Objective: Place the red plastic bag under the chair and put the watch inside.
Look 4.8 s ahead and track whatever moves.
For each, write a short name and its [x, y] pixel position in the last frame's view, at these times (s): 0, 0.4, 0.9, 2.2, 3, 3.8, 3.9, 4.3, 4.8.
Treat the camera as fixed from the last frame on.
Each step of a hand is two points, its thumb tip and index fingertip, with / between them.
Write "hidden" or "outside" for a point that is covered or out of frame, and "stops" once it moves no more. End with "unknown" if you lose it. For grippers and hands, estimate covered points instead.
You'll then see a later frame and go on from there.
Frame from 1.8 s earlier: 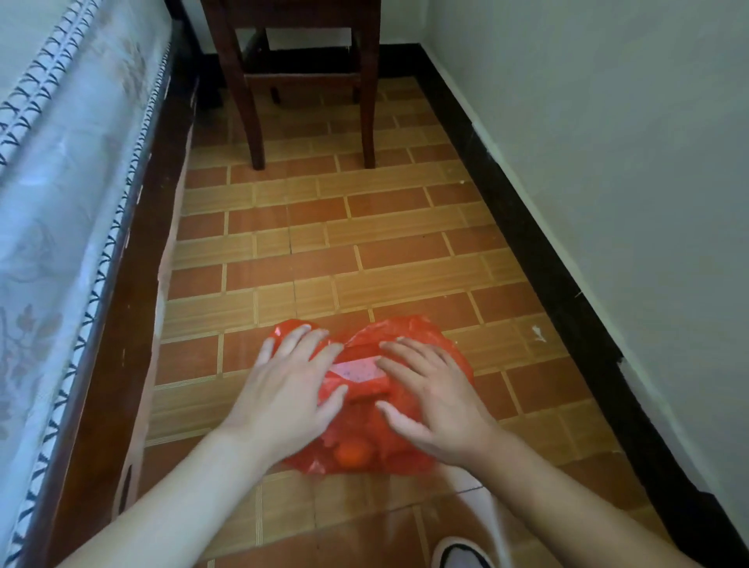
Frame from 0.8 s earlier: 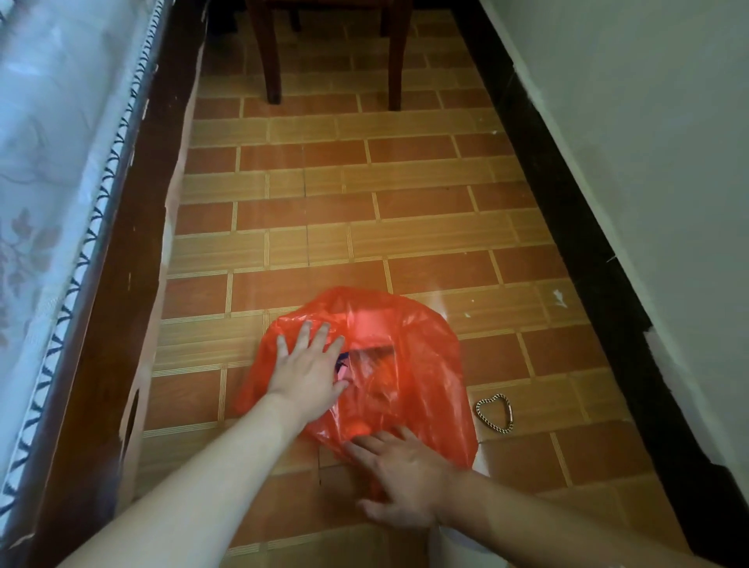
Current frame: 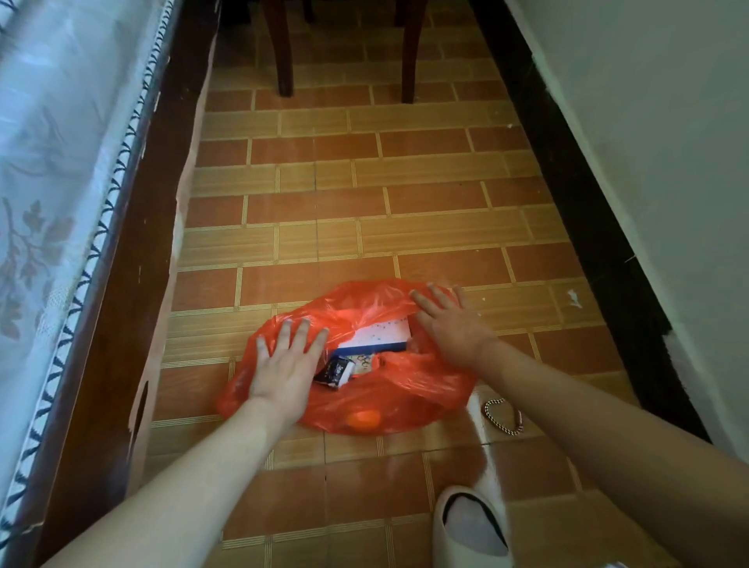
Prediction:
red plastic bag: [357, 361] [358, 358] [376, 365] [370, 399] [380, 380] [384, 384] stops
beaded bracelet: [502, 416] [502, 416] [502, 416] [502, 416] [502, 416] [502, 416] [502, 416] [502, 416] [517, 411]
left hand: [286, 380]/[323, 318] [297, 372]/[347, 314] [347, 375]/[340, 317] [349, 388]/[342, 330] [368, 364]/[365, 310] [365, 371]/[361, 319] stops
right hand: [431, 331]/[411, 306] [417, 337]/[402, 306] [436, 440]/[427, 364] [398, 396]/[375, 362] [442, 363]/[449, 313] [458, 439]/[451, 380] [479, 424]/[479, 369] [501, 433]/[506, 385] [512, 419]/[505, 399]

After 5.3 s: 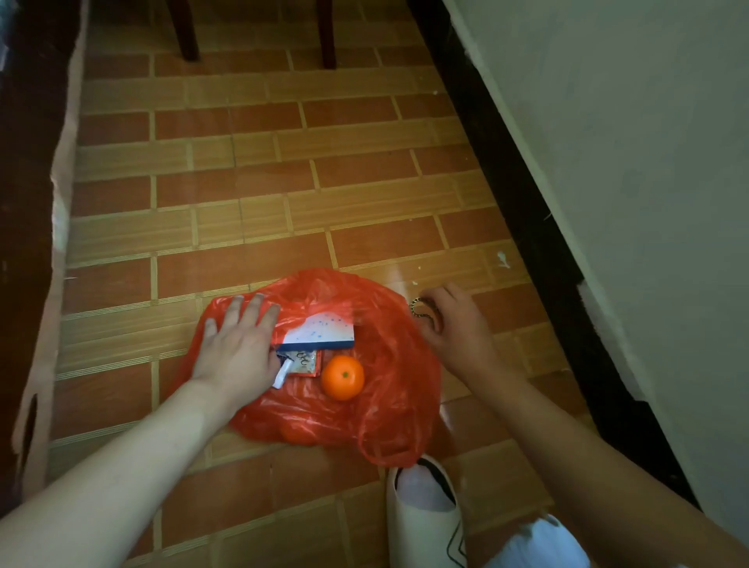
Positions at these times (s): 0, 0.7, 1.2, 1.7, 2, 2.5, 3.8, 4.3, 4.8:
red plastic bag: [322, 363] [310, 362] [312, 368] [318, 362] [304, 357] [295, 350] hidden hidden hidden
beaded bracelet: [424, 312] [353, 349] [312, 371] [312, 371] [312, 371] hidden hidden hidden hidden
left hand: [275, 351]/[275, 301] [229, 361]/[240, 316] [217, 364]/[204, 296] [204, 356]/[206, 314] [171, 358]/[195, 331] [136, 405]/[121, 395] unknown
right hand: [426, 321]/[422, 299] [322, 363]/[293, 358] [362, 379]/[352, 358] [370, 436]/[354, 412] [386, 345]/[374, 342] [611, 183]/[549, 194] unknown

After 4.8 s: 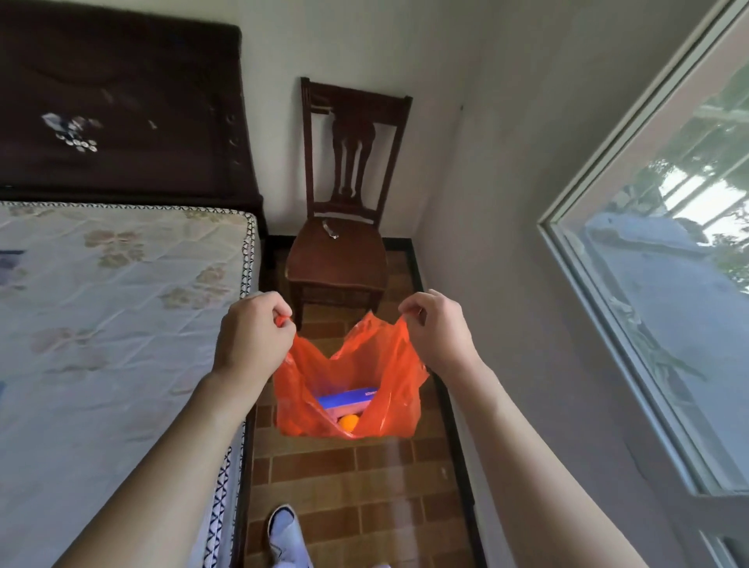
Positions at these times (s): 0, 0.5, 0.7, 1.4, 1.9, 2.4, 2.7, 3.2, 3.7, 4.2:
red plastic bag: [349, 384] [331, 302] [332, 286] [326, 302] [325, 313] [326, 322] [325, 329] [325, 335] [336, 341] [335, 338]
left hand: [279, 324]/[288, 317] [271, 274]/[278, 268] [276, 276]/[281, 269] [286, 301]/[290, 295] [295, 311]/[298, 307] [302, 307]/[304, 305] [303, 317]/[305, 315] [293, 326]/[292, 326] [321, 338]/[323, 320] [311, 343]/[313, 324]
right hand: [415, 312]/[400, 311] [386, 270]/[374, 268] [376, 261]/[365, 259] [360, 289]/[353, 287] [352, 305]/[347, 303] [343, 307]/[341, 305] [336, 317]/[334, 304] [331, 349]/[330, 331] [325, 364]/[320, 355] [315, 355]/[321, 334]

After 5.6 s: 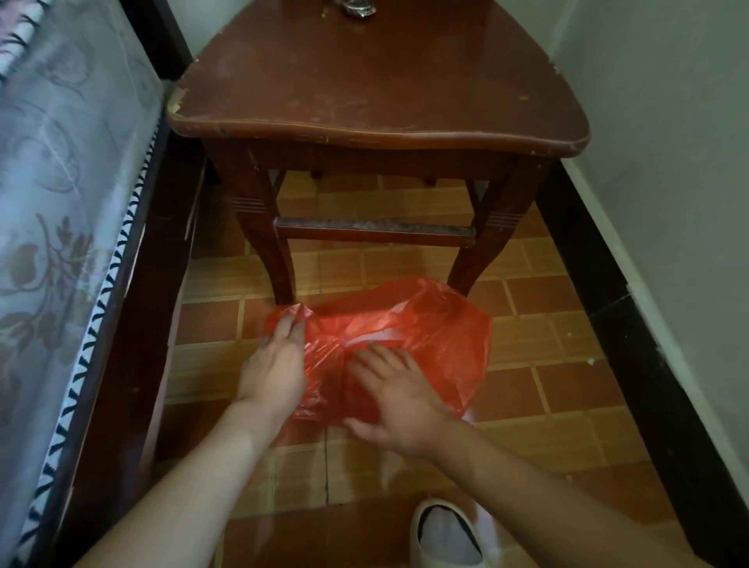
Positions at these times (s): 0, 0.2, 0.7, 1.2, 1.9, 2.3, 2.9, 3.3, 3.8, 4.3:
red plastic bag: [384, 351] [380, 352] [382, 377] [371, 406] [377, 397] [382, 391] [374, 392] stops
left hand: [287, 363]/[299, 308] [279, 361]/[287, 306] [349, 368]/[313, 318] [278, 388]/[301, 340] [328, 400]/[297, 330] [326, 388]/[315, 321] [323, 301]/[310, 267] [271, 195]/[261, 153] [217, 77]/[202, 25] [219, 150]/[212, 89]
right hand: [349, 420]/[350, 359] [369, 407]/[357, 342] [367, 480]/[343, 422] [357, 484]/[344, 455] [413, 363]/[390, 312] [426, 357]/[397, 315] [380, 294]/[357, 254] [351, 132]/[319, 77] [341, 18]/outside [338, 15]/outside

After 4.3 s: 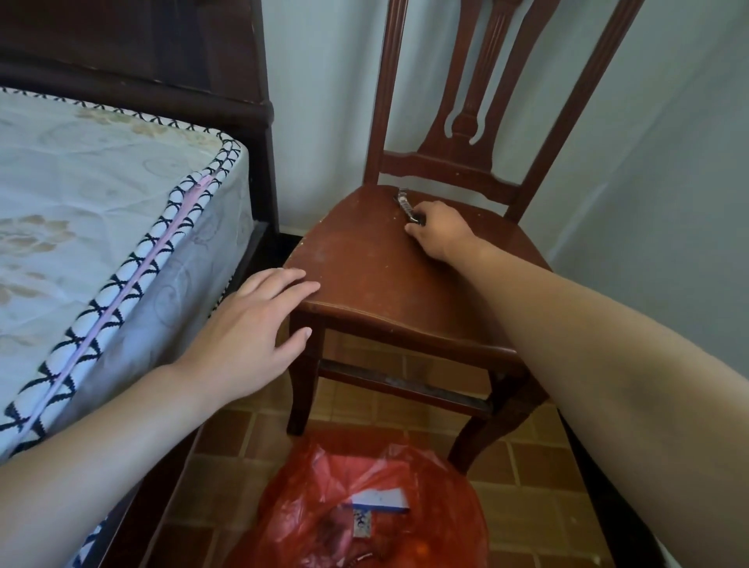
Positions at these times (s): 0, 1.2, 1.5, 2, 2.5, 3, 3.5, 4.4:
red plastic bag: [365, 506] [365, 506] [365, 506] [365, 506] [365, 506] [365, 506] [365, 506] outside
silver metal wristwatch: [411, 211] [394, 311] [375, 359] [401, 447] [400, 520] [387, 536] [391, 557] [391, 557]
left hand: [309, 325]/[315, 280] [342, 348]/[348, 289] [331, 345]/[353, 315] [347, 427]/[370, 404] [339, 537]/[368, 517] outside/[356, 554] [331, 541]/[345, 516] outside
right hand: [407, 225]/[417, 213] [397, 325]/[394, 293] [376, 376]/[376, 342] [407, 467]/[400, 424] [402, 530]/[386, 501] [404, 539]/[377, 519] outside/[389, 534] outside

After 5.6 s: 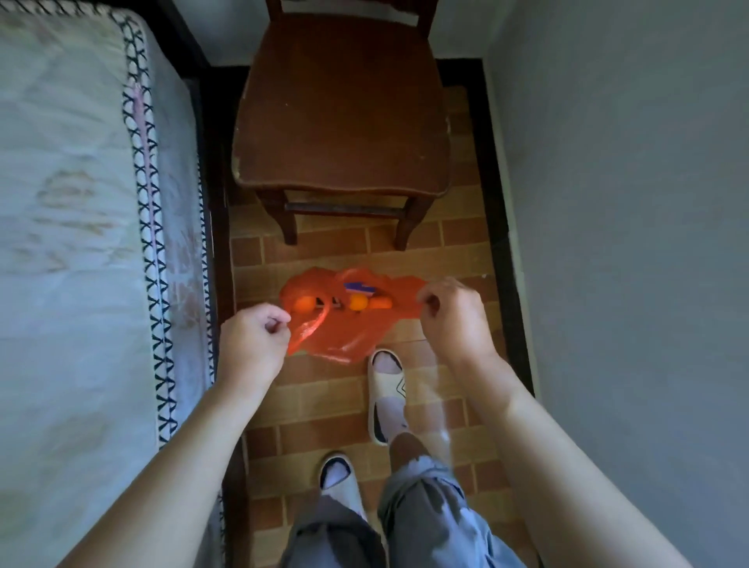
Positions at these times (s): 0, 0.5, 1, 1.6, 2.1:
red plastic bag: [349, 312] [384, 423] [504, 525] outside outside
left hand: [282, 328]/[292, 319] [318, 450]/[307, 465] [478, 541]/outside outside outside
right hand: [436, 306]/[419, 303] [491, 425]/[469, 419] outside outside outside

